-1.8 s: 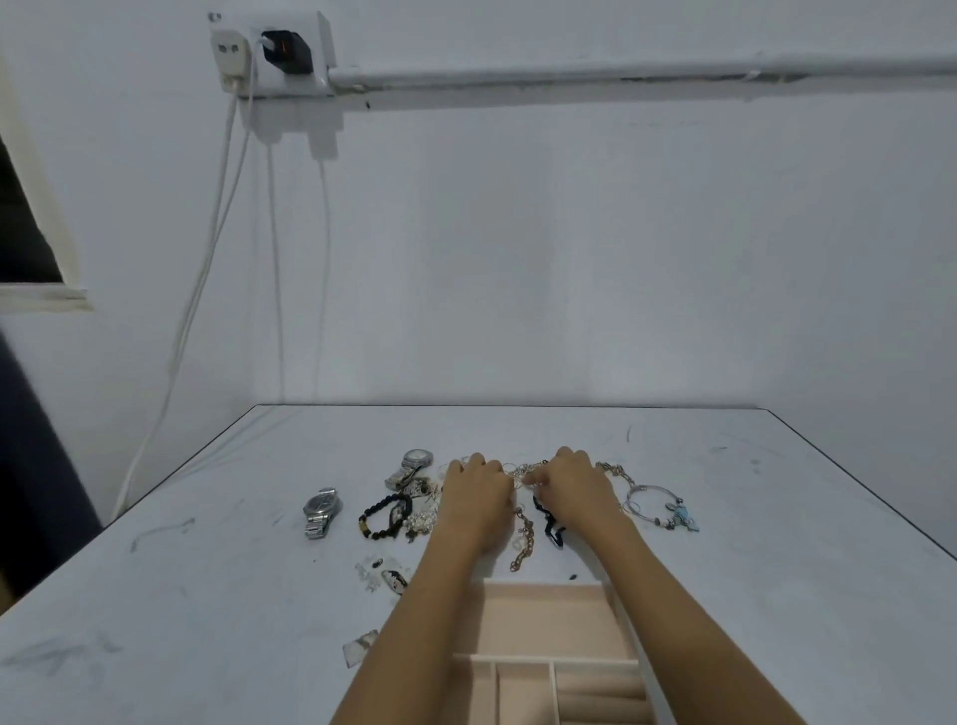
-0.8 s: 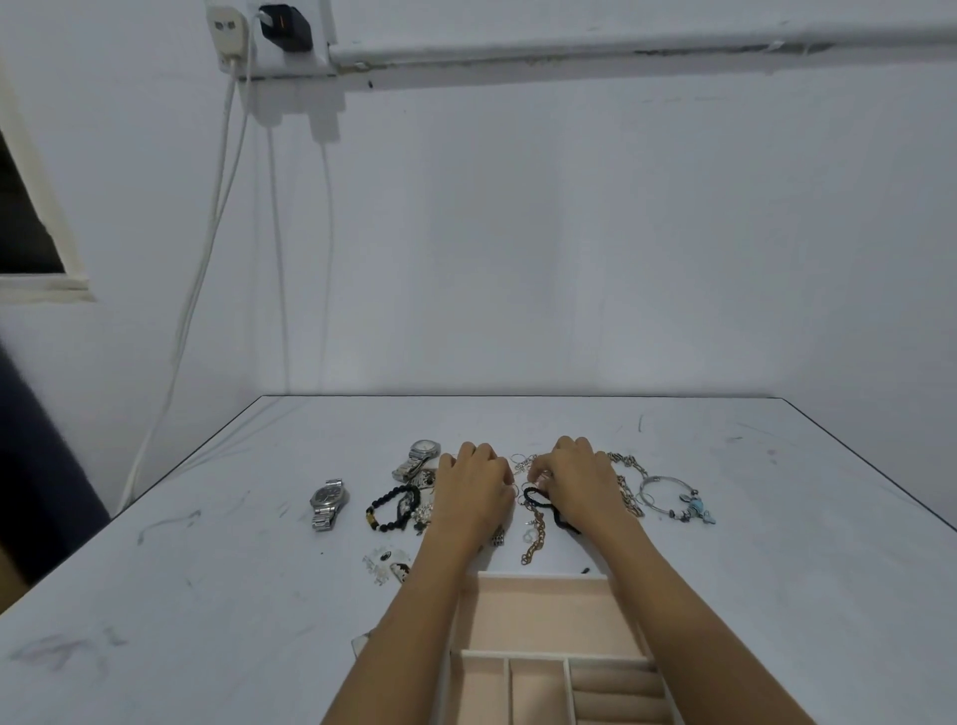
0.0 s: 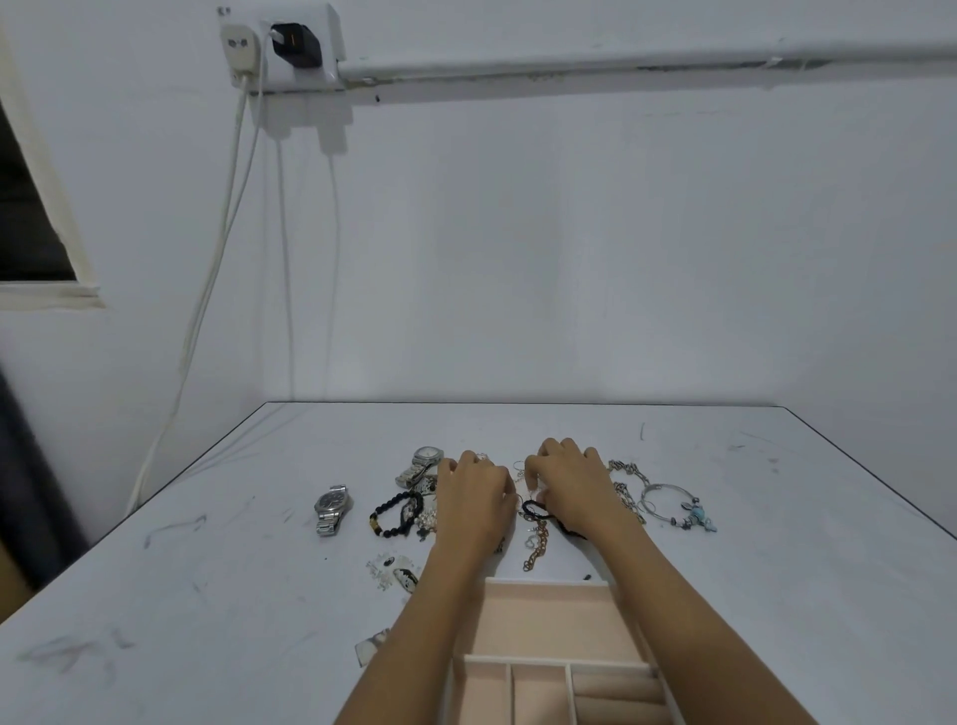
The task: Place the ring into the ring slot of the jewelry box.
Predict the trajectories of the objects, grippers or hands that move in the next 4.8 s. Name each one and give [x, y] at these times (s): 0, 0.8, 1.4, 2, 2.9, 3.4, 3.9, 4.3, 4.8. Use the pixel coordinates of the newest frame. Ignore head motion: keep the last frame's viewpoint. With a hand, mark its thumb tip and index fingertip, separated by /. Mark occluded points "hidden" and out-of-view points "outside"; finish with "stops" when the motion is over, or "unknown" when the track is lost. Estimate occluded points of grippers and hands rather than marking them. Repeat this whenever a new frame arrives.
thin metal ring: hidden [601, 626] [634, 685] [642, 692] stops
thin metal ring: hidden [583, 623] [581, 650] [586, 655] [600, 696] stops
left hand: [509, 480]/[510, 483] [588, 625]/[581, 616] [597, 645]/[585, 630] [594, 645]/[585, 641] [617, 693]/[614, 679] [607, 693]/[606, 685] [536, 515]/[543, 506] [546, 497]/[540, 492] [524, 493]/[512, 503]
right hand: [547, 478]/[531, 476] [604, 627]/[604, 623] [630, 690]/[633, 695] [628, 683]/[628, 683] outside/[662, 596] outside/[659, 600] [670, 679]/[659, 599] [708, 714]/[660, 599] [636, 528]/[631, 524]

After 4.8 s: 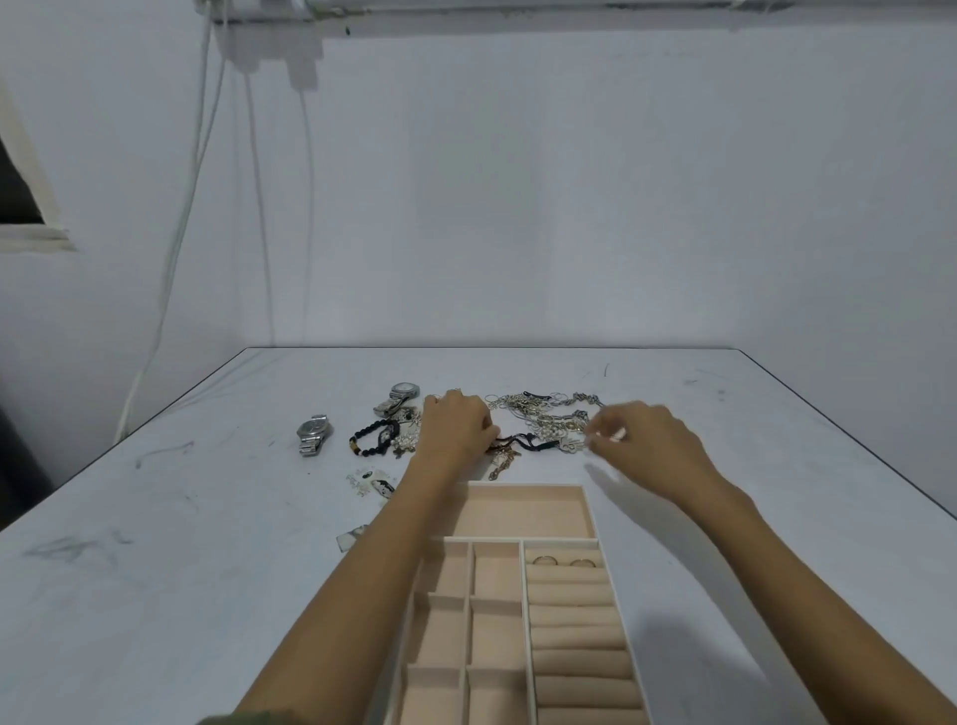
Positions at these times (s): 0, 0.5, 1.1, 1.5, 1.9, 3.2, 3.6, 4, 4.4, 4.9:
thin metal ring: hidden hidden [536, 415] [536, 411] [553, 456] [585, 575] stops
thin metal ring: hidden hidden hidden [495, 412] [513, 431] [511, 472] [516, 481] [552, 567] [551, 577] [549, 580]
left hand: [493, 416]/[481, 427] [490, 431]/[496, 420] [492, 429]/[491, 434] [494, 411]/[490, 412] [517, 434]/[506, 425] [507, 473]/[498, 465] [514, 483]/[504, 472] [554, 570]/[549, 551] [560, 575]/[558, 564] [550, 573]/[565, 574]
right hand: [587, 436]/[584, 435] [551, 413]/[526, 415] [546, 422]/[536, 419] [539, 412]/[552, 411] [558, 462]/[568, 454] [583, 562]/[588, 560] [583, 557]/[585, 561] [633, 579]/[616, 523] stops

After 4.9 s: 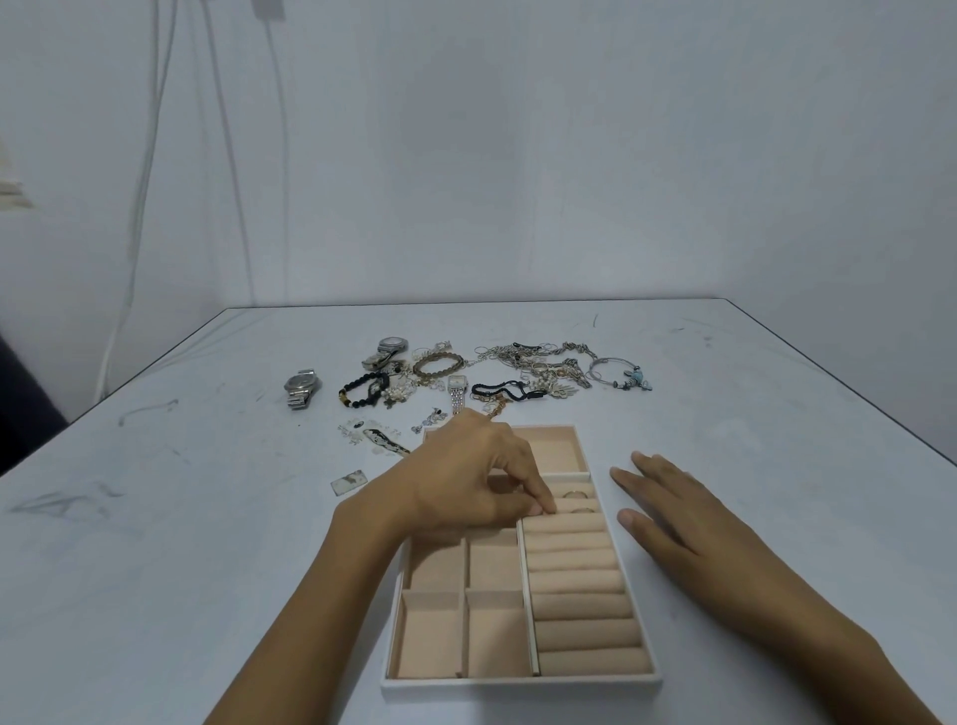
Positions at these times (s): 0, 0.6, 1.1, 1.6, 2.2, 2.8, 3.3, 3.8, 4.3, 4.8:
thin metal ring: hidden hidden hidden hidden [591, 372] [582, 368] [568, 385] [579, 529] stops
thin metal ring: hidden hidden hidden hidden [485, 350] [490, 335] [515, 426] [529, 468] [531, 472] [536, 485]
left hand: [544, 503]/[558, 504] [542, 482]/[551, 481] [493, 435]/[508, 433] [462, 352]/[466, 343] [471, 338]/[479, 340] [484, 331]/[482, 338] [502, 426]/[505, 423] [518, 461]/[518, 459] [521, 462]/[519, 462] [534, 476]/[528, 475]
right hand: [623, 504]/[607, 452] [622, 483]/[607, 464] [604, 368]/[590, 371] [597, 370]/[593, 371] [595, 373]/[593, 366] [588, 366]/[591, 367] [574, 388]/[576, 380] [572, 528]/[576, 520] [584, 504]/[585, 497] [574, 524]/[576, 511]

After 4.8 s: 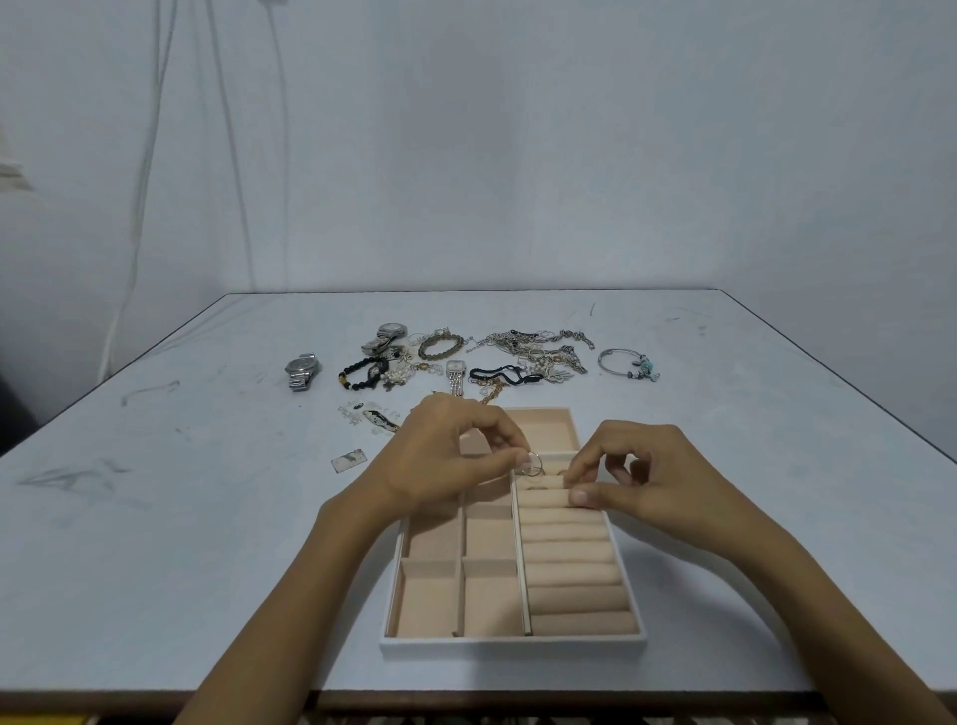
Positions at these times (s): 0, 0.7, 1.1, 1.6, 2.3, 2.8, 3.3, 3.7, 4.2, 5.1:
thin metal ring: [531, 463] [543, 498] [544, 498] [543, 504] stops
thin metal ring: hidden hidden hidden hidden hidden hidden hidden hidden [548, 332] [566, 238]
left hand: [530, 452]/[524, 452] [548, 485]/[543, 483] [541, 492]/[536, 492] [549, 497]/[549, 496] [514, 436]/[525, 436] [472, 404]/[485, 404] [469, 380]/[484, 381] [510, 325]/[516, 324] [536, 322]/[540, 320] [525, 292]/[519, 292]
right hand: [567, 499]/[569, 486] [608, 484]/[603, 432] [610, 480]/[602, 431] [610, 481]/[602, 430] [609, 481]/[601, 431] [605, 480]/[598, 429] [599, 407]/[594, 411] [568, 322]/[565, 326] [556, 326]/[552, 328] [569, 239]/[572, 241]

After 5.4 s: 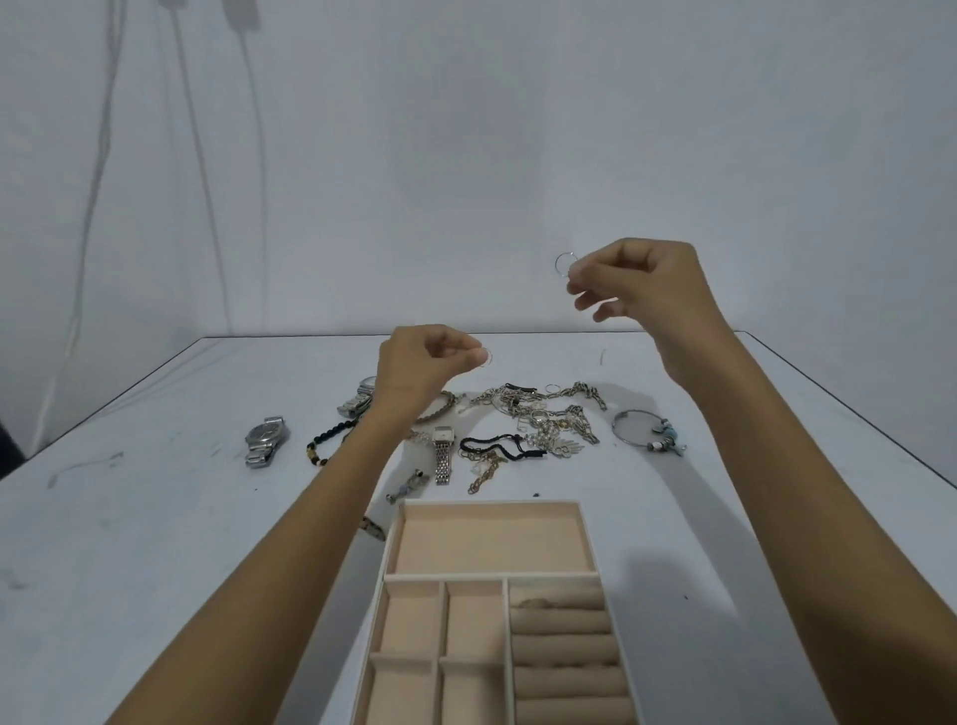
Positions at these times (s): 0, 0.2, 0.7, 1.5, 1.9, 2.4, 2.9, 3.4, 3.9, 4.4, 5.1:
thin metal ring: [565, 265] [556, 311] [552, 484] [602, 645] [601, 664] stops
thin metal ring: [486, 359] [474, 391] [529, 537] [525, 568] [525, 568] [523, 567] [533, 592] [550, 662] [549, 663] stops
left hand: [490, 354]/[480, 351] [476, 393]/[463, 387] [533, 556]/[519, 539] [527, 593]/[517, 584] [524, 594]/[513, 580] [524, 594]/[514, 577] [533, 621]/[521, 605] [560, 703]/[551, 671] [548, 685]/[569, 682] [545, 687]/[564, 677] [549, 694]/[564, 668]
right hand: [578, 273]/[574, 277] [566, 318]/[567, 325] [563, 504]/[564, 506] [609, 692]/[617, 704] [600, 693]/[608, 705] [576, 679]/[578, 690] [630, 609]/[612, 599] [655, 665]/[633, 572] [660, 670]/[633, 572] [670, 687]/[630, 571] [694, 716]/[629, 570]

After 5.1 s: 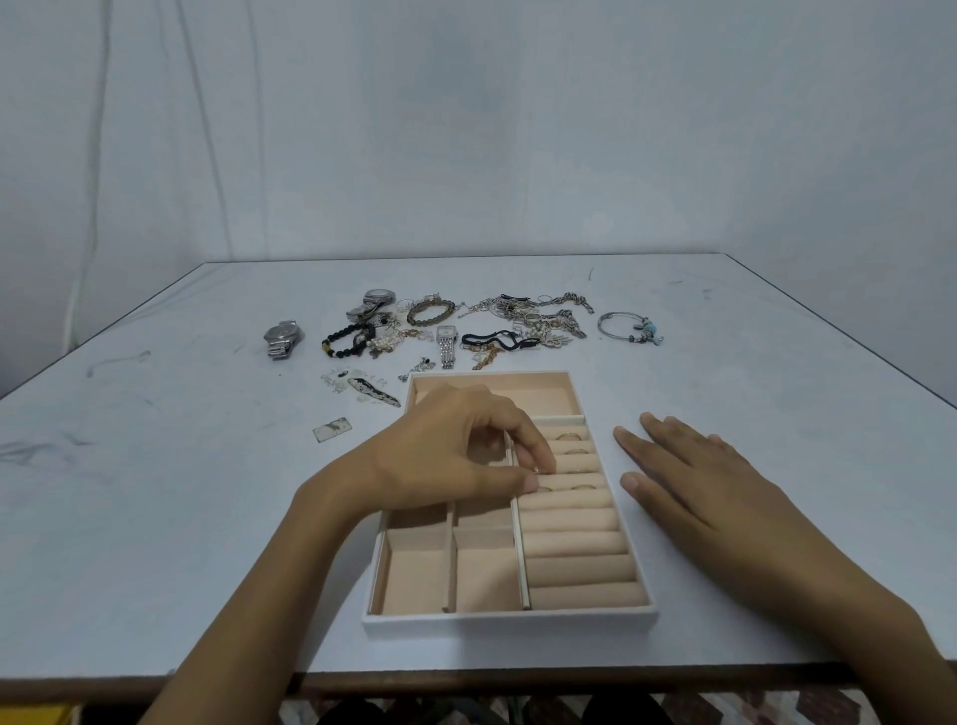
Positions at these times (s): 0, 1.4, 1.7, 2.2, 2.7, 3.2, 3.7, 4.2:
thin metal ring: hidden hidden hidden [555, 290] [567, 301] [551, 312] stops
left hand: [544, 481]/[556, 464] [492, 308]/[486, 302] [491, 303]/[508, 296] [488, 294]/[488, 298] [526, 319]/[528, 319] [517, 317]/[526, 313] [521, 326]/[519, 325] [501, 312]/[516, 315]
right hand: [655, 480]/[609, 413] [554, 290]/[542, 294] [550, 289]/[532, 287] [559, 290]/[563, 284] [569, 302]/[572, 299] [555, 317]/[556, 309] stops

